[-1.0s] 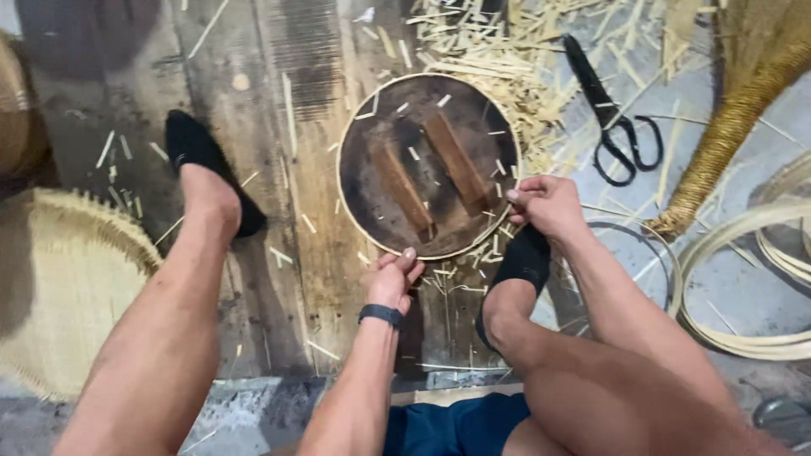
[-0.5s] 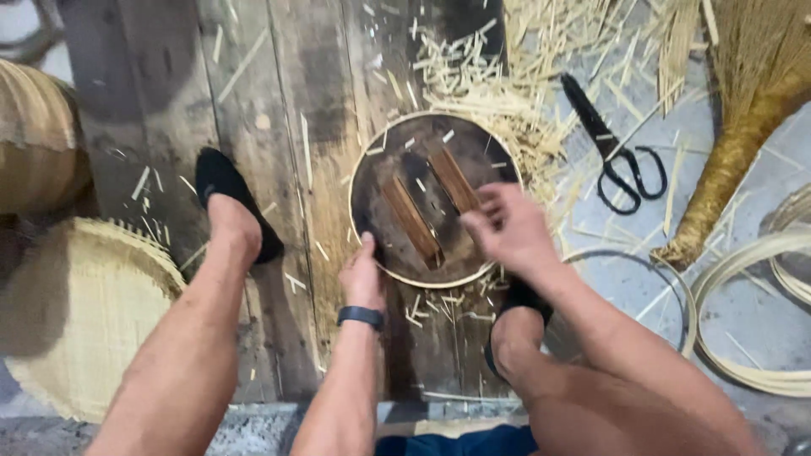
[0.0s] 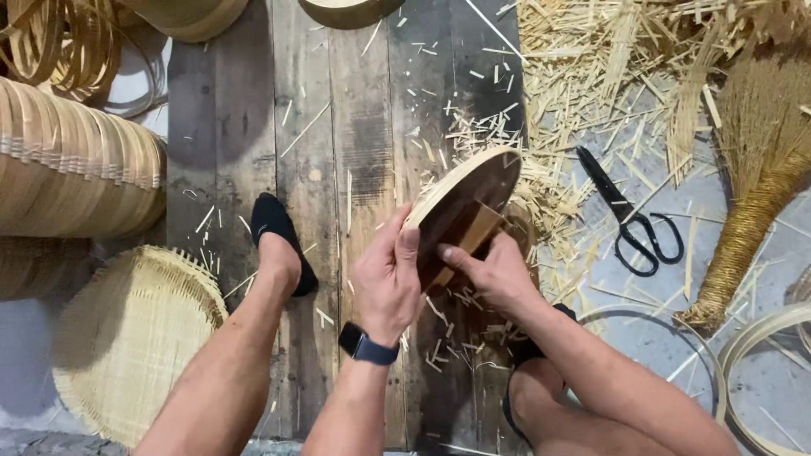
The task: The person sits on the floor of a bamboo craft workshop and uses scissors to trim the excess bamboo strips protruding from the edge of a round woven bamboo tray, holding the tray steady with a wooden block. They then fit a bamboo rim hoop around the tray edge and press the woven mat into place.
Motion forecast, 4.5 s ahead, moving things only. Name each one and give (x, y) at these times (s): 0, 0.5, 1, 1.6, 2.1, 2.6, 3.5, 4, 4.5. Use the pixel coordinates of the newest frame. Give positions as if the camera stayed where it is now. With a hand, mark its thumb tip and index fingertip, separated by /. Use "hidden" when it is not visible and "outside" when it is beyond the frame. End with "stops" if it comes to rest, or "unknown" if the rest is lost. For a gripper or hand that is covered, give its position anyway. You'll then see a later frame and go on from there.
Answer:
dark round wooden block with handles: (469, 222) (515, 280) (585, 303) (491, 257) (506, 247) (496, 243) hidden hidden hidden
rimmed round bamboo tray: (454, 203) (387, 232) (403, 210) (363, 38) stops
round woven bamboo mat: (134, 339) (134, 339) (134, 339) (134, 339) (177, 343) (117, 317) (452, 246) (467, 226) (466, 233)
left hand: (410, 230)/(405, 202) (315, 233)/(323, 226) (385, 269)/(384, 264) (234, 317)/(214, 292) (245, 362)/(233, 358) (61, 325)/(70, 320) (378, 248)/(369, 237) (364, 246)/(351, 239) (336, 228)/(348, 212)
right hand: (442, 251)/(453, 229) (550, 293)/(529, 257) (614, 331)/(595, 304) (546, 276)/(520, 275) (554, 299)/(547, 294) (571, 283)/(566, 316) (542, 260)/(550, 265) (549, 232)/(556, 225) (580, 230)/(584, 205)

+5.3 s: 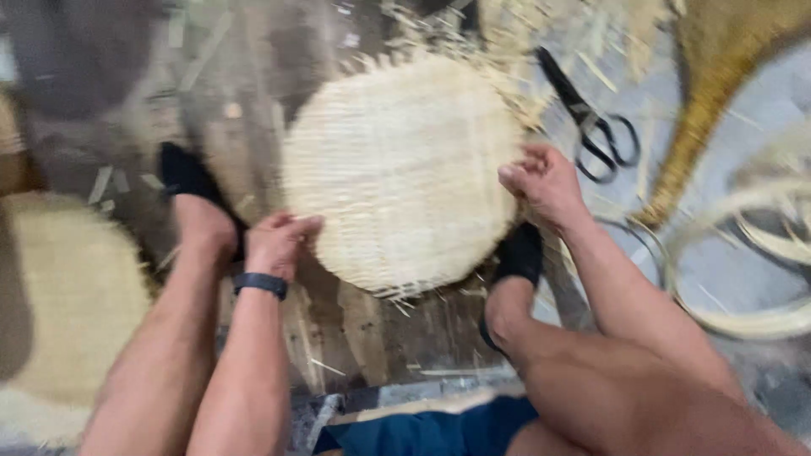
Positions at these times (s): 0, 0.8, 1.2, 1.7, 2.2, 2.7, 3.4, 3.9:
round woven bamboo mat: (403, 175) (401, 192) stops
thin bamboo rim hoop: (606, 276) (606, 276) (623, 285) (626, 103) (459, 61) (448, 138) (478, 113) (452, 152)
left hand: (310, 216)/(292, 208) (388, 262)/(405, 202) (399, 280)/(417, 207) (449, 188)/(435, 167) (270, 127)/(319, 115) (276, 175)/(311, 193) (247, 122)/(267, 168) (267, 122)/(279, 162)
right hand: (507, 171)/(516, 154) (659, 434)/(645, 393) outside/(591, 424) outside (722, 10)/(645, 9) (656, 17)/(610, 12) outside/(589, 28) (615, 41)/(638, 103)

